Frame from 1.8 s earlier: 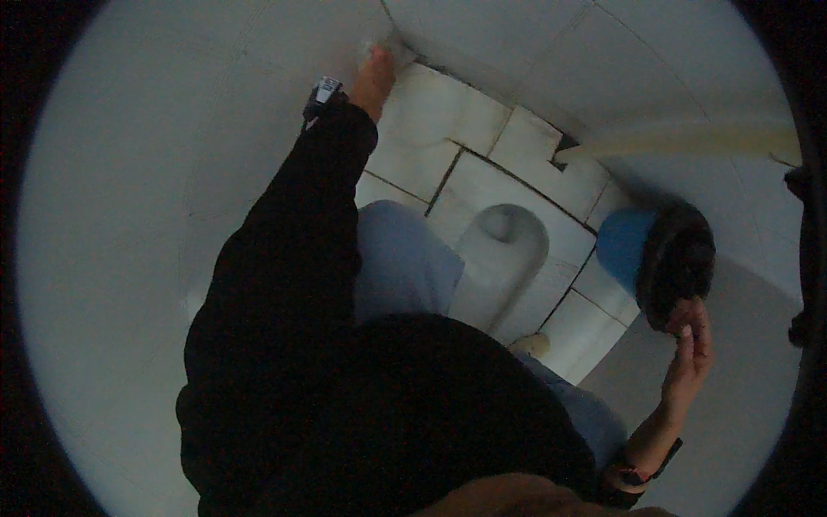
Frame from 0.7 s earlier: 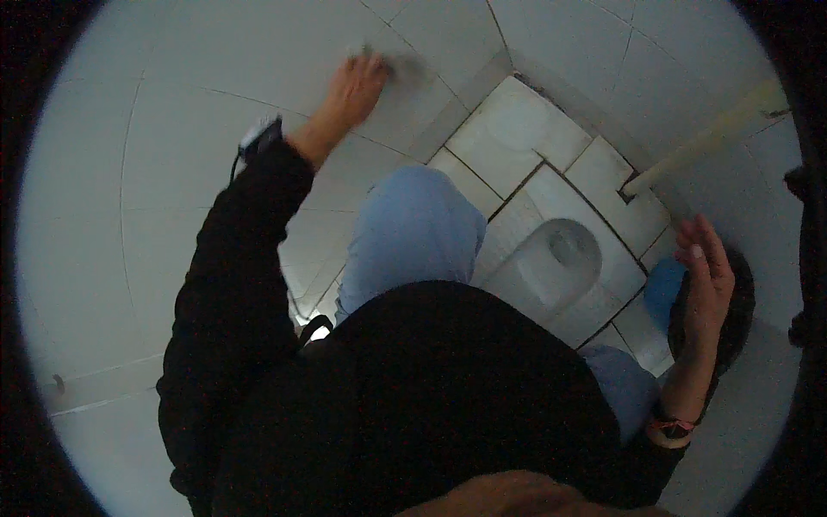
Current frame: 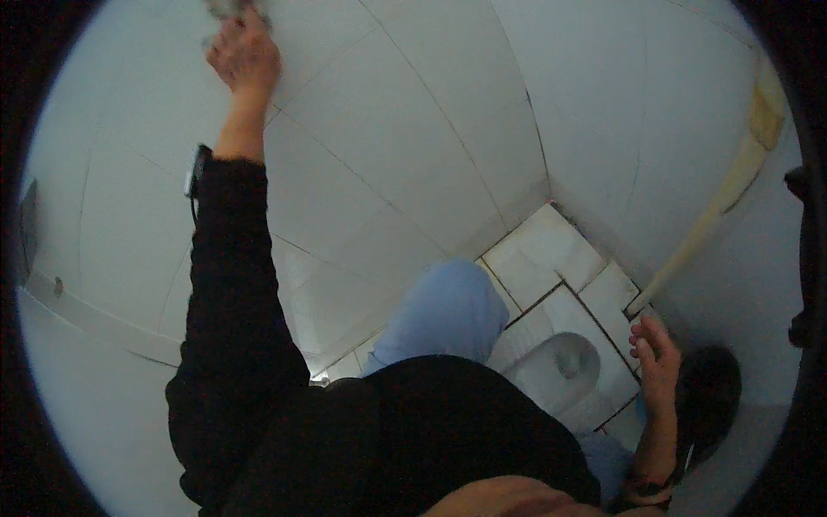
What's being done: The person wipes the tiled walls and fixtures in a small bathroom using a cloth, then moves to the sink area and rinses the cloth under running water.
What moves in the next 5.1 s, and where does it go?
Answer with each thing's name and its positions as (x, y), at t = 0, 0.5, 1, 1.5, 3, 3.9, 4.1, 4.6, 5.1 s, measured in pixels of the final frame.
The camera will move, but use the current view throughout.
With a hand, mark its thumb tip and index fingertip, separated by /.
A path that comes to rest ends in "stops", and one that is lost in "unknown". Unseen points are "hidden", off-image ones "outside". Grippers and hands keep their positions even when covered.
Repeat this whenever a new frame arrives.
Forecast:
gray-white cleaning cloth: (233, 13) (464, 98) outside outside outside outside outside (393, 233) (435, 148)
left hand: (258, 30)/(252, 17) (439, 101)/(447, 88) (482, 32)/(481, 13) outside outside unknown
right hand: (642, 341)/(645, 318) (628, 341)/(631, 320) (629, 350)/(635, 328) (614, 350)/(619, 327) (587, 363)/(591, 344) (603, 383)/(612, 365) (601, 381)/(607, 363) (603, 387)/(605, 367) (603, 394)/(606, 372)

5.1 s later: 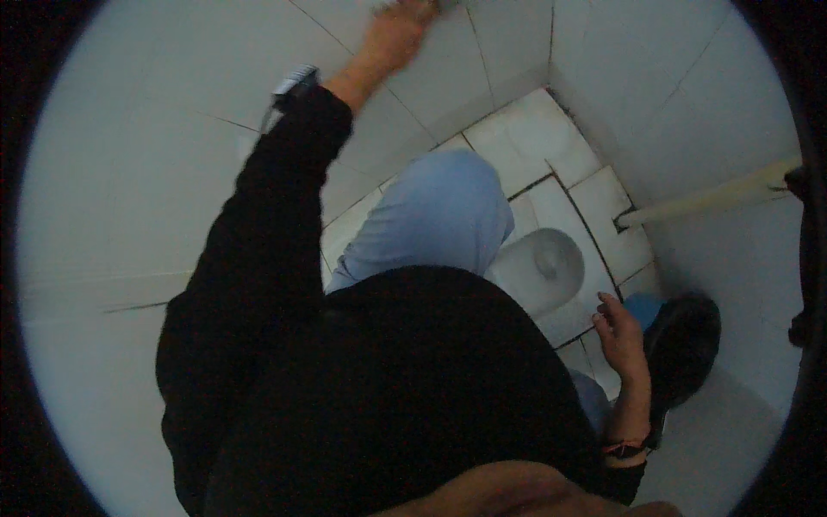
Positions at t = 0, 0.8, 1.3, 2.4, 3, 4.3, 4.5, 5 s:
gray-white cleaning cloth: (424, 5) (387, 177) (472, 62) (170, 87) (67, 174) (452, 3) (583, 128) (602, 322)
blue trash bin with black liner: (677, 346) (677, 346) (677, 346) (677, 346) (677, 346) (677, 346) (677, 346) (679, 366)
left hand: (402, 29)/(413, 11) (366, 193)/(379, 183) (444, 101)/(459, 84) (223, 111)/(194, 89) (134, 109)/(92, 134) (412, 11)/outside (562, 103)/(586, 91) (572, 312)/(601, 320)
right hand: (598, 320)/(603, 296) (612, 337)/(618, 318) (617, 326)/(623, 306) (601, 293)/(599, 270) (604, 297)/(605, 275) (672, 309)/(687, 289) (716, 379)/(736, 382) (674, 419)/(680, 423)

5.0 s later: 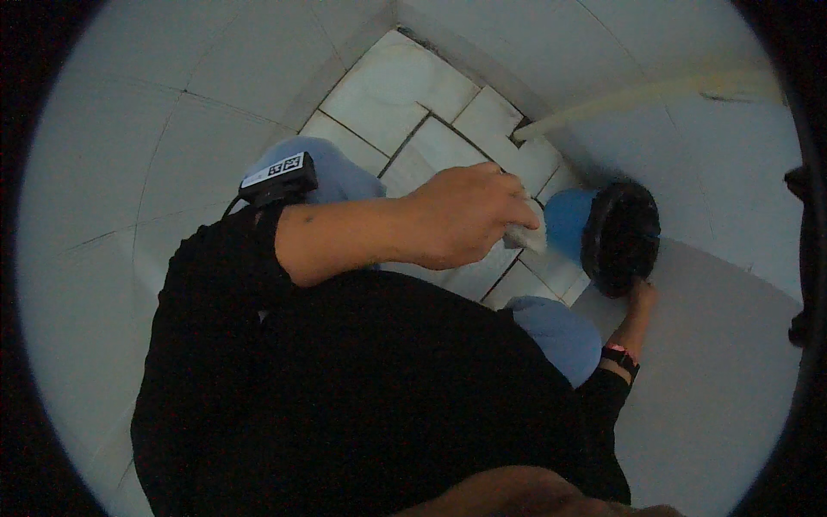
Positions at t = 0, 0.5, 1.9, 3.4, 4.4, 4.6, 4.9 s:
gray-white cleaning cloth: (527, 227) (518, 224) (534, 106) (528, 229) (459, 355) (412, 373) outside
blue trash bin with black liner: (611, 237) (575, 223) (441, 48) stops
left hand: (494, 229)/(525, 226) (488, 246)/(522, 235) (525, 77)/(521, 71) (506, 251)/(516, 207) (450, 353)/(451, 325) (366, 368)/(412, 339) outside
right hand: (629, 283)/(637, 284) (621, 247)/(618, 249) (630, 257)/(629, 238) (549, 274)/(550, 244) (495, 438)/(505, 410) (500, 449)/(506, 415) outside/(468, 477)

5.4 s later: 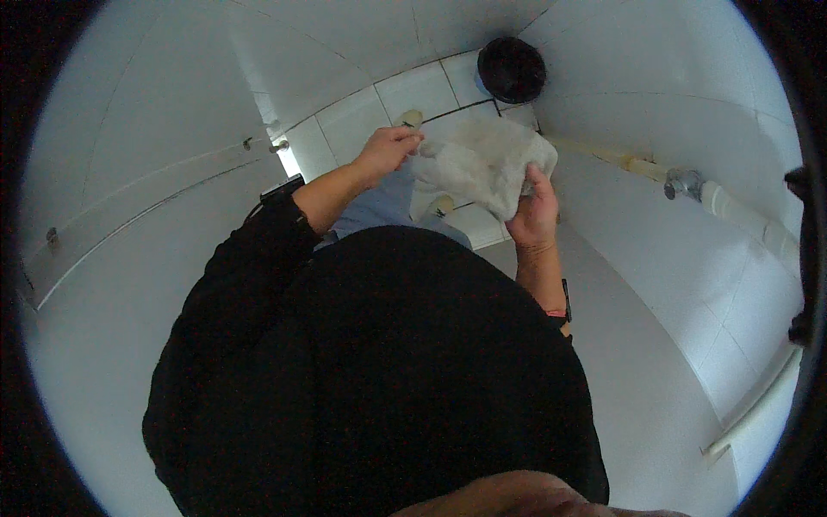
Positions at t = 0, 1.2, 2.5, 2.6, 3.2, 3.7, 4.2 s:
gray-white cleaning cloth: (486, 165) (388, 141) (301, 123) (291, 163) hidden (245, 1) (193, 22)
left hand: (416, 140)/(421, 143) (369, 126)/(382, 110) (257, 144)/(277, 124) (250, 178)/(269, 154) (323, 194)/(332, 193) (370, 210)/(368, 211) (392, 221)/(386, 222)
right hand: (528, 163)/(514, 147) (421, 123)/(401, 128) (274, 113)/(282, 96) (261, 148)/(276, 150) unknown

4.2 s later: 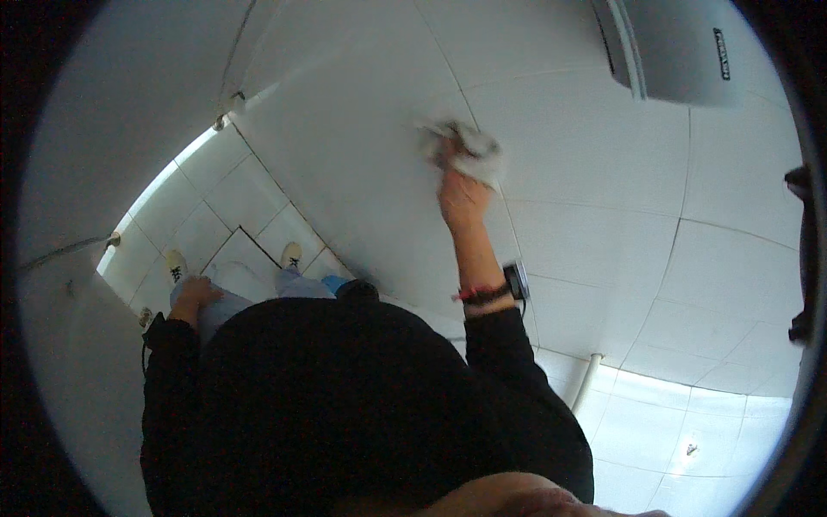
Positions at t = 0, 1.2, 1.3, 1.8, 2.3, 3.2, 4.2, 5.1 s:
gray-white cleaning cloth: (464, 150) (496, 2) outside (333, 102) (282, 89) (294, 153) (261, 111) (242, 105)
left hand: (219, 296)/(206, 287) (225, 303)/(209, 296) (225, 305)/(210, 298) (225, 309)/(213, 305) (224, 312)/(213, 308) (224, 311)/(212, 306) (217, 322)/(204, 314) (193, 325)/(176, 312)
right hand: (462, 165)/(474, 142) (462, 24)/outside outside (347, 122)/(333, 109) (291, 98)/(279, 85) (295, 164)/(294, 158) (270, 123)/(268, 116) (249, 116)/(246, 106)

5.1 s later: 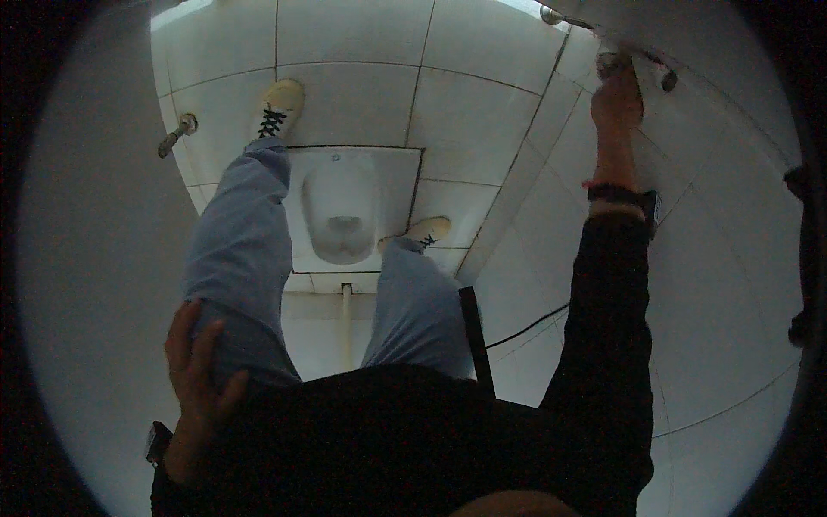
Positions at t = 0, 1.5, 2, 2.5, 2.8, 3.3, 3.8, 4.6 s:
gray-white cleaning cloth: (615, 61) (673, 113) (666, 125) (551, 165) (522, 253) (503, 269) (586, 261) outside
left hand: (242, 370)/(215, 322) (253, 372)/(228, 327) (266, 374)/(240, 330) (264, 373)/(243, 334) (270, 373)/(250, 335) (259, 372)/(242, 336) (282, 343)/(266, 310) outside
right hand: (604, 82)/(614, 66) (637, 131)/(653, 114) (636, 130)/(655, 110) (543, 183)/(548, 169) (514, 259)/(518, 247) (495, 283)/(499, 277) (568, 279)/(575, 268) outside

